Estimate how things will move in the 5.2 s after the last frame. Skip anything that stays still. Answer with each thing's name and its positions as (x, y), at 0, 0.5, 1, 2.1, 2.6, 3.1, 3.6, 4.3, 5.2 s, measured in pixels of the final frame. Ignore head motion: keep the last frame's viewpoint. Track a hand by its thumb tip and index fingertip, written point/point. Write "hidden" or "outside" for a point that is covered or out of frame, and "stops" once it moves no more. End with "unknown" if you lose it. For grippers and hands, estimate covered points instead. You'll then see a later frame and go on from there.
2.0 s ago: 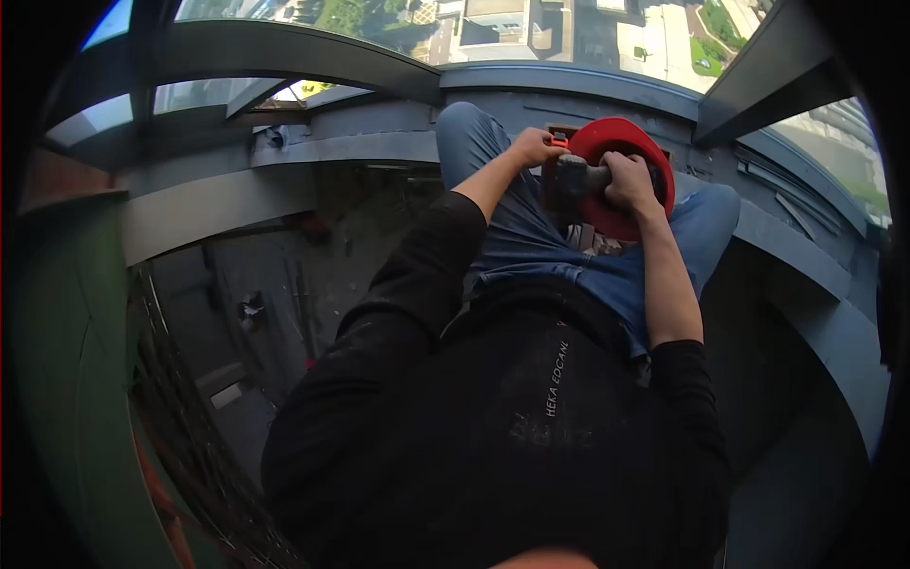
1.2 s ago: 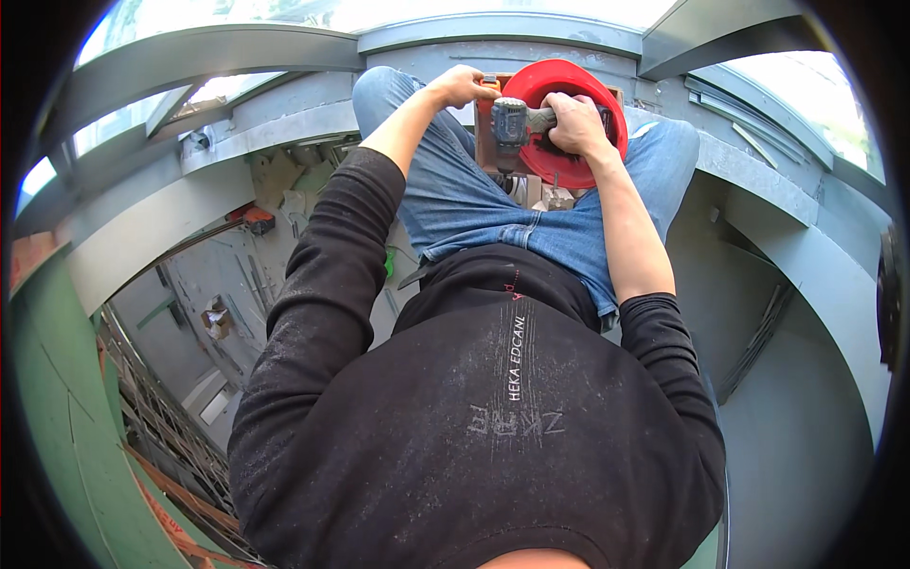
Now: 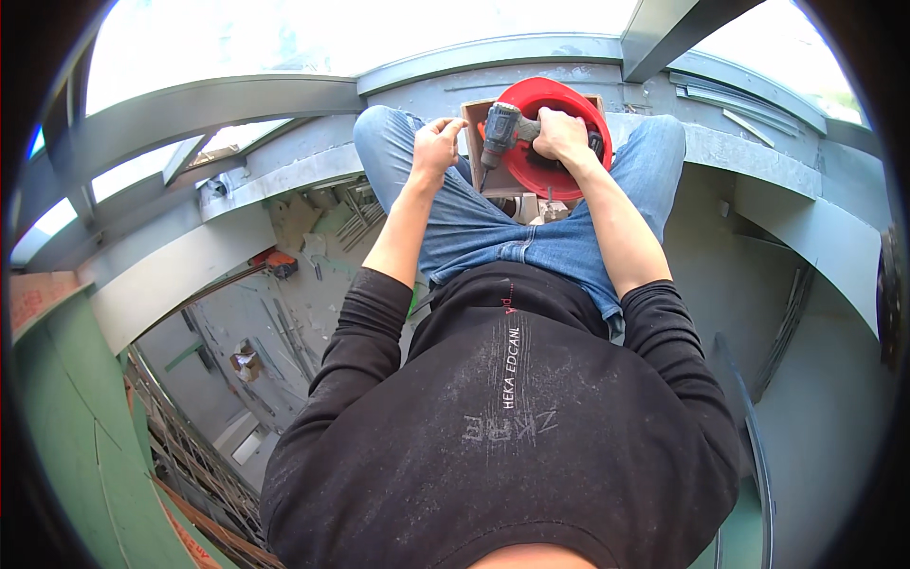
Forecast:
cordless drill: (518, 128) (517, 124) (513, 121) (492, 106) (501, 141) (505, 146) (507, 149) (507, 149) (513, 160)
left hand: (458, 120)/(466, 124) (459, 122)/(467, 125) (472, 123)/(481, 126) (421, 123)/(431, 124) (427, 126)/(436, 120) (445, 85)/(456, 76) (451, 64)/(457, 69) (472, 71)/(472, 83) (472, 85)/(472, 97)
right hand: (545, 135)/(546, 127) (545, 131)/(544, 121) (539, 125)/(537, 117) (518, 118)/(500, 94) (520, 141)/(508, 126) (531, 127)/(527, 120) (535, 125)/(533, 121) (536, 128)/(533, 125) (526, 167)/(534, 153)

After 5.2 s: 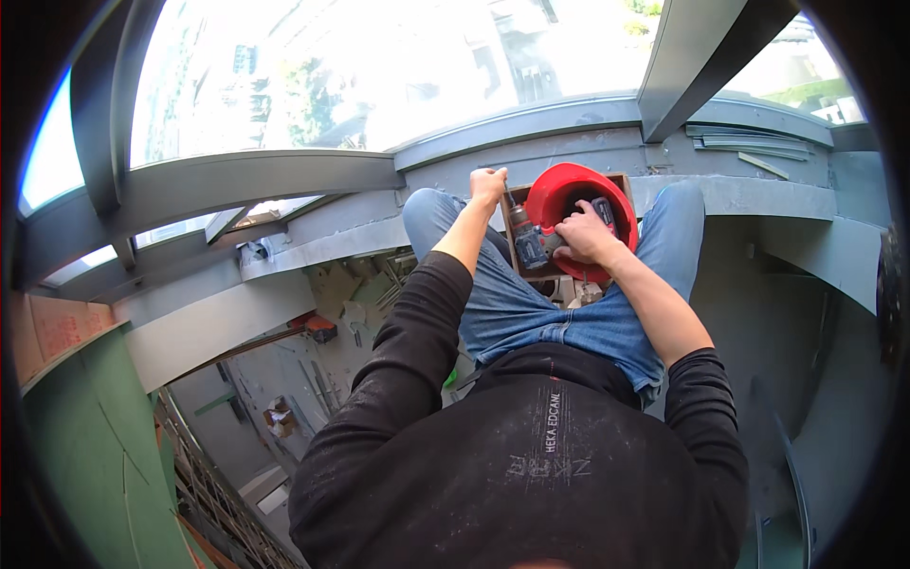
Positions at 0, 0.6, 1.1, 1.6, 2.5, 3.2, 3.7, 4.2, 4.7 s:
cordless drill: (547, 242) (543, 232) (532, 222) (557, 229) (555, 231) (550, 221) (538, 223) (538, 223) (568, 277)
left hand: (504, 168)/(504, 180) (507, 154)/(509, 164) (481, 155)/(491, 166) (549, 185)/(557, 197) (575, 216)/(580, 231) (404, 193)/(410, 211) (404, 203)/(412, 219) stops
right hand: (560, 248)/(566, 234) (550, 238)/(560, 225) (545, 232)/(554, 217) (558, 225)/(559, 213) (568, 231)/(564, 215) (560, 228)/(562, 212) (552, 230)/(558, 216) (550, 228)/(554, 214) unknown

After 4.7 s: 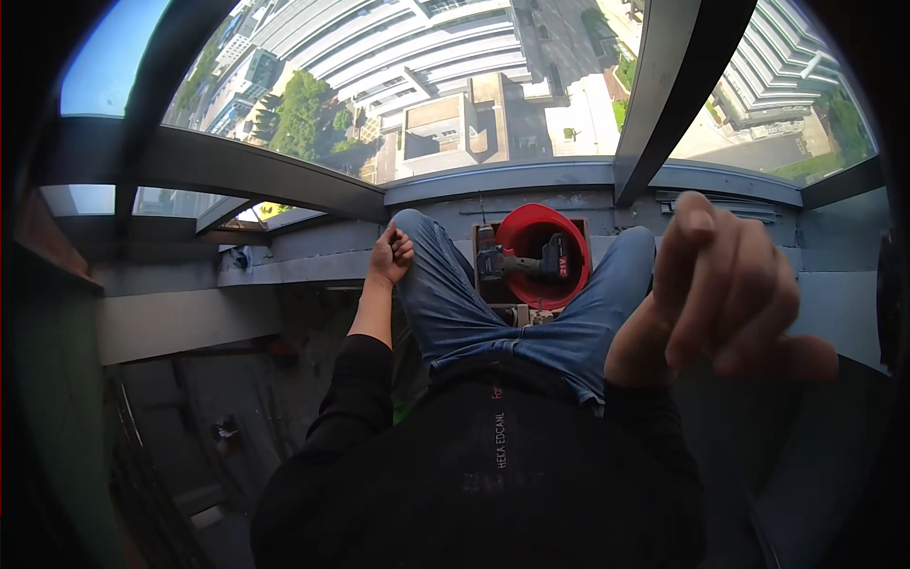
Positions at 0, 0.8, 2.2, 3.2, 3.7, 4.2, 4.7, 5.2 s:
right hand: (804, 346)/(716, 361) (829, 471)/(754, 495) (838, 443)/(759, 453) (811, 480)/(750, 466) (824, 397)/(767, 431) (810, 362)/(743, 413) (850, 398)/(783, 445) (719, 203)/(686, 237)

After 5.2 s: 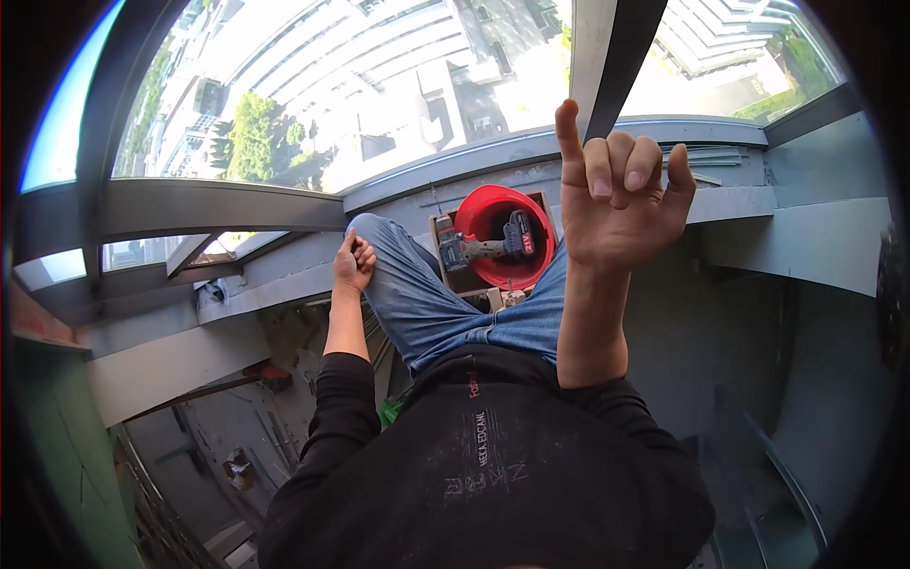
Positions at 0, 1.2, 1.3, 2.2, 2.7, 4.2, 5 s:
left hand: (350, 228)/(355, 242) (354, 228)/(360, 241) (353, 228)/(359, 241) (350, 231)/(354, 246) (350, 231)/(354, 246) (474, 253)/(486, 235) (490, 264)/(503, 246)
right hand: (679, 153)/(645, 197) (479, 226)/(469, 215) (477, 222)/(467, 213) (477, 218)/(477, 218) (477, 216)/(478, 217) (488, 211)/(488, 214) (491, 209)/(489, 212)

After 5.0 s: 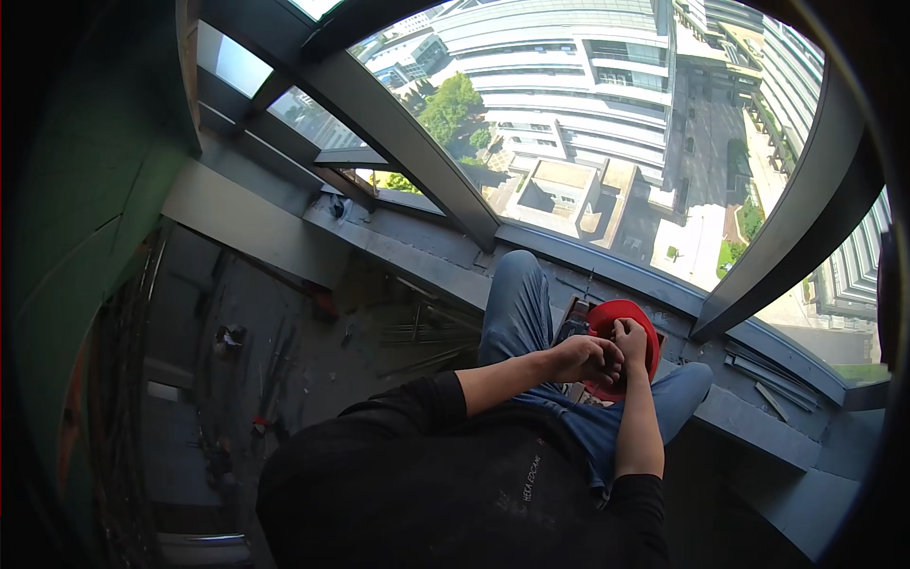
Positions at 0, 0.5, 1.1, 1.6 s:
left hand: (602, 363)/(621, 357) (612, 358)/(621, 363) (628, 349)/(633, 363) (611, 367)/(620, 373)

